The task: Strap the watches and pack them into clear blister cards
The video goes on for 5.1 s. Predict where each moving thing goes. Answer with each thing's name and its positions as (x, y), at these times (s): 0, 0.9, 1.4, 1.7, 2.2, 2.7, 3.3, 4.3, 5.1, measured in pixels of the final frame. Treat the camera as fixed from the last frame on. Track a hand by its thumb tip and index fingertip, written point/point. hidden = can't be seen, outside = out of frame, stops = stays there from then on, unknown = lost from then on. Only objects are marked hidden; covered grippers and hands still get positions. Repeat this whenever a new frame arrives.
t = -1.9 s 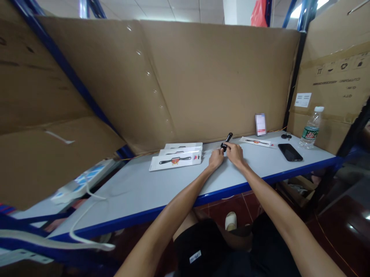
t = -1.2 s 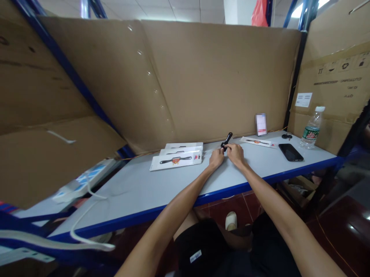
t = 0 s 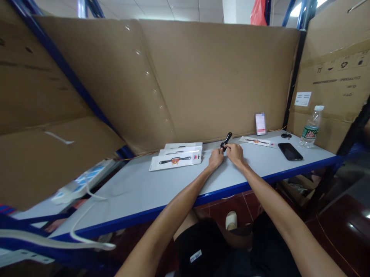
black watch-shaped tool: (224, 145) (225, 146) (226, 146) (225, 145) (224, 144) (227, 145) (230, 150) (224, 145) (222, 148)
small dark metal plate: hidden hidden hidden hidden (229, 148) (246, 149) hidden (241, 151) (241, 151)
left hand: (222, 148)/(224, 155) (223, 149)/(224, 154) (223, 149)/(224, 155) (223, 147)/(224, 155) (222, 145)/(222, 151) (227, 147)/(225, 155) (229, 152)/(228, 156) (221, 148)/(222, 153) (219, 149)/(219, 153)
right hand: (229, 148)/(223, 146) (227, 146)/(227, 146) (238, 150)/(236, 150) (229, 142)/(228, 148) (232, 144)/(229, 147) (250, 147)/(247, 148) (237, 147)/(236, 143) (248, 147)/(249, 148) (249, 148)/(249, 149)

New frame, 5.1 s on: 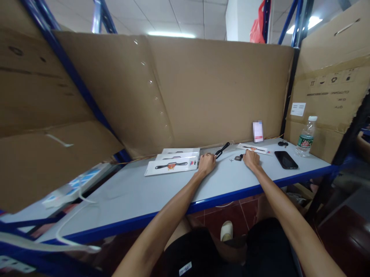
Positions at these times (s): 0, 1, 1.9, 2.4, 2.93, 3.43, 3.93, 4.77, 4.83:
white printed backing card: (172, 165) (172, 165) (170, 166) (171, 177) (201, 170) (198, 173) stops
clear plastic blister: hidden hidden (170, 166) (171, 177) (202, 170) (198, 173) stops
left hand: (215, 156)/(215, 159) (220, 162)/(217, 162) (203, 152)/(202, 147) (190, 172)/(191, 167) (221, 170)/(222, 162) (218, 167)/(219, 163) (215, 165)/(214, 167) stops
right hand: (246, 155)/(246, 155) (246, 155)/(247, 155) (246, 153)/(247, 154) (247, 154)/(247, 154) (235, 159)/(233, 160) (227, 173)/(227, 170) (226, 174)/(225, 173) stops

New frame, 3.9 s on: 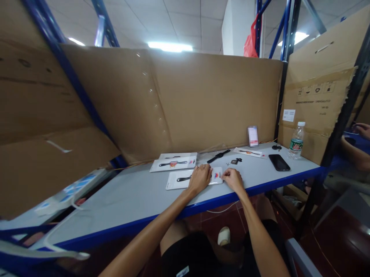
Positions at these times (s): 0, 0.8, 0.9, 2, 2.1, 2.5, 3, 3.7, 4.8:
left hand: (211, 169)/(211, 171) (210, 168)/(209, 170) (209, 168)/(210, 171) (212, 169)/(212, 172) (212, 169)/(212, 172) (213, 169)/(212, 173) (213, 169)/(212, 173) (213, 169)/(212, 172) (225, 180)/(224, 165)

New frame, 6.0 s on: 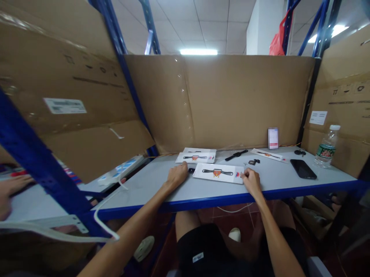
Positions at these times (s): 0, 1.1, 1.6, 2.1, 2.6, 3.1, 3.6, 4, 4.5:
black watch-shaped tool: (203, 172) (194, 173) (195, 173) (195, 173) (197, 174) (196, 174) (200, 172) (203, 172) (223, 160)
white printed backing card: (218, 173) (273, 202) (290, 194) (311, 185) (261, 158) stops
clear plastic blister: (205, 172) (195, 174) (196, 174) (196, 174) (199, 174) (195, 176) (196, 174) (199, 174) (199, 165)
left hand: (183, 170)/(184, 168) (177, 168)/(175, 171) (176, 166)/(176, 171) (177, 168)/(176, 172) (180, 166)/(177, 169) (182, 165)/(179, 168) (184, 164)/(181, 167) (186, 165)/(183, 169) (177, 161)/(178, 164)
right hand: (242, 175)/(243, 178) (304, 219)/(307, 224) unknown

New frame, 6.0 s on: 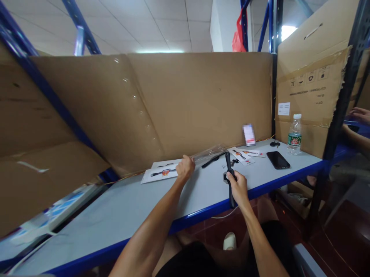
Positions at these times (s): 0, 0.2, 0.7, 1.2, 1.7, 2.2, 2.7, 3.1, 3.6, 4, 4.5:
black watch-shaped tool: (230, 177) (230, 177) (230, 177) (231, 174) (230, 176) (228, 177) (228, 175) (217, 162) (204, 160) (209, 164) (210, 167)
left hand: (193, 158)/(187, 159) (193, 157)/(189, 159) (192, 156)/(187, 158) (208, 168)/(210, 167) (200, 166)/(205, 163) (204, 162)/(206, 161) (206, 164)/(209, 163) (213, 160)/(221, 170) (205, 162)/(206, 167) (208, 168)/(212, 168) (208, 170)/(210, 172)
right hand: (228, 172)/(228, 181) (228, 172)/(228, 180) (227, 172)/(227, 179) (227, 170)/(228, 173) (226, 172)/(227, 177) (226, 172)/(227, 180) (226, 170)/(225, 176) (216, 156)/(216, 163) (208, 158)/(212, 165) (210, 166)/(211, 168) (214, 169)/(212, 167)

